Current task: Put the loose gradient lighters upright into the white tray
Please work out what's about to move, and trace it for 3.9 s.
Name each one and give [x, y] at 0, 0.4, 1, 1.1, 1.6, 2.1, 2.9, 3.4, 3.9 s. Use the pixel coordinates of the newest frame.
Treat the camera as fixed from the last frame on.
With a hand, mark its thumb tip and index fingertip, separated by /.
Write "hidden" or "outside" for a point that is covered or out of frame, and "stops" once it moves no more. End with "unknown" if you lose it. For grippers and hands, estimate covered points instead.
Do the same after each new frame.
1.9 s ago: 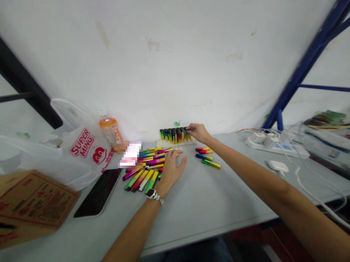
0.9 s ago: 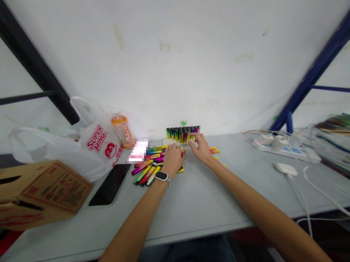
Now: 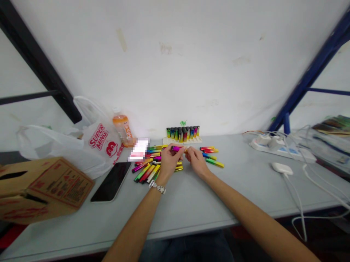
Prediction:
magenta-gold gradient lighter: [178, 148] [180, 153] [177, 154] [178, 154] [178, 154] [188, 149] [189, 134] [190, 134] [188, 136]
left hand: [185, 147]/[182, 149] [177, 144]/[180, 151] [182, 149]/[182, 160] [183, 149]/[181, 160] [183, 149]/[182, 159] [183, 148]/[187, 155] [183, 161]/[182, 162] [184, 166]/[180, 163] [182, 169]/[179, 166]
right hand: [187, 148]/[187, 158] [182, 152]/[183, 163] [184, 150]/[183, 162] [184, 150]/[183, 162] [184, 150]/[184, 162] [184, 149]/[188, 151] [190, 133]/[187, 131] [189, 132]/[187, 131] [189, 146]/[186, 139]

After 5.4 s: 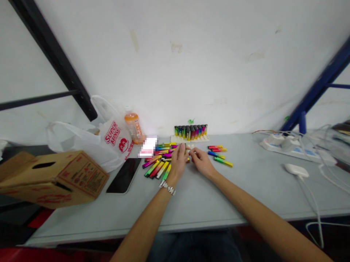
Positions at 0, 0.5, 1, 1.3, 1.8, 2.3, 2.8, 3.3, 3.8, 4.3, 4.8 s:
green-gold gradient lighter: [187, 152] [184, 153] [185, 154] [185, 155] [185, 135] [185, 134] [184, 134] [188, 135] stops
red-gold gradient lighter: hidden hidden hidden hidden [184, 160] [183, 161] [185, 155] [185, 151] [187, 149] [185, 152] [195, 155]
right hand: [189, 151]/[190, 157] [188, 153]/[190, 161] [187, 153]/[189, 161] [186, 153]/[186, 149] [184, 133]/[183, 132] [183, 131]/[183, 131] [185, 132]/[184, 131] [193, 149]/[189, 149] [191, 148]/[187, 150] [187, 148]/[185, 157] [194, 147]/[194, 159]

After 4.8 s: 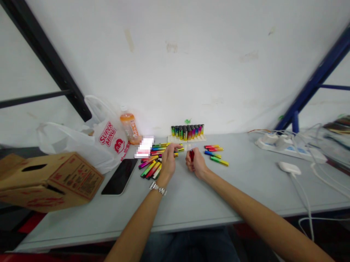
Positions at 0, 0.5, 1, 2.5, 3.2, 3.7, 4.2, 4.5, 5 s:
red-gold gradient lighter: [192, 155] [192, 155] [186, 152] [177, 134] stops
magenta-gold gradient lighter: hidden hidden hidden hidden [168, 155] [181, 150] [189, 153] stops
left hand: [173, 144]/[183, 148] [177, 144]/[184, 151] [189, 150]/[186, 153] [177, 131]/[180, 130] [160, 143]/[166, 143] [167, 147]/[172, 147] [178, 152]/[183, 154] stops
right hand: [191, 147]/[191, 159] [191, 146]/[190, 158] [188, 145]/[185, 155] [182, 153]/[181, 155] [171, 159]/[172, 158] [179, 152]/[180, 152] [189, 146]/[189, 158] [191, 142]/[189, 157] [189, 146]/[187, 157]

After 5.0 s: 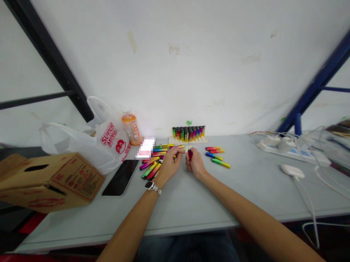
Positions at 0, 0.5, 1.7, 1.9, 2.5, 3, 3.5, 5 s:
magenta-gold gradient lighter: [190, 155] [182, 150] [174, 135] stops
blue-gold gradient lighter: hidden hidden hidden hidden hidden [177, 150] [179, 150] [189, 154]
left hand: [181, 153]/[185, 154] [185, 150]/[184, 150] [175, 129]/[177, 129] [173, 130]/[175, 130] [175, 130]/[177, 131] [166, 134]/[174, 128] [167, 145]/[172, 144] [177, 151]/[182, 151]
right hand: [191, 147]/[188, 159] [187, 146]/[177, 154] [188, 145]/[179, 157] [188, 145]/[179, 157] [187, 145]/[179, 157] [180, 152]/[177, 150] [176, 154]/[177, 153] [190, 149]/[188, 158]

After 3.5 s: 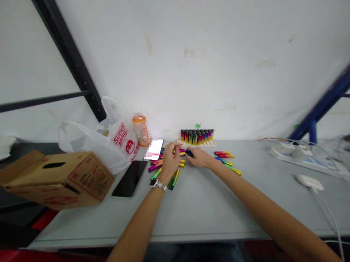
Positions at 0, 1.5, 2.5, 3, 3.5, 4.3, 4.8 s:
blue-gold gradient lighter: [189, 153] [201, 158] [198, 157] [189, 150] [180, 135] stops
left hand: [178, 147]/[182, 146] [187, 154]/[192, 154] [195, 154]/[194, 154] [190, 152]/[189, 148] [181, 132]/[182, 130] [179, 132]/[182, 132] [177, 139]/[182, 138]
right hand: [186, 157]/[186, 156] [200, 152]/[198, 162] [200, 147]/[194, 160] [196, 149]/[190, 155] [192, 151]/[191, 160] [192, 151]/[190, 163] [190, 156]/[189, 159]

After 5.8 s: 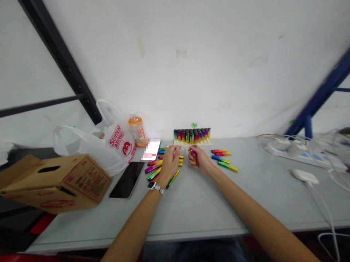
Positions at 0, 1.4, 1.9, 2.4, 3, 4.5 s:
pink-gold gradient lighter: [194, 154] [195, 158] [191, 159] [189, 158] [173, 136] [175, 136]
left hand: [178, 148]/[181, 149] [187, 154]/[189, 159] [189, 153]/[188, 153] [189, 153]/[189, 154] [174, 134]/[175, 133] [166, 149]/[174, 147]
right hand: [191, 145]/[190, 150] [195, 150]/[193, 162] unknown

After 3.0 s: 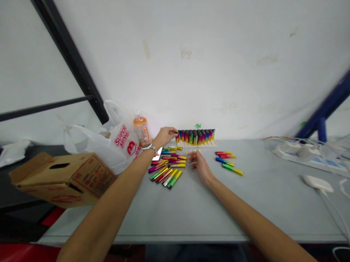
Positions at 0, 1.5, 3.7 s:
left hand: [178, 135]/[179, 133] [169, 150]/[178, 147] [184, 155]/[188, 156]
right hand: [196, 149]/[189, 156] [183, 159]/[182, 158] unknown

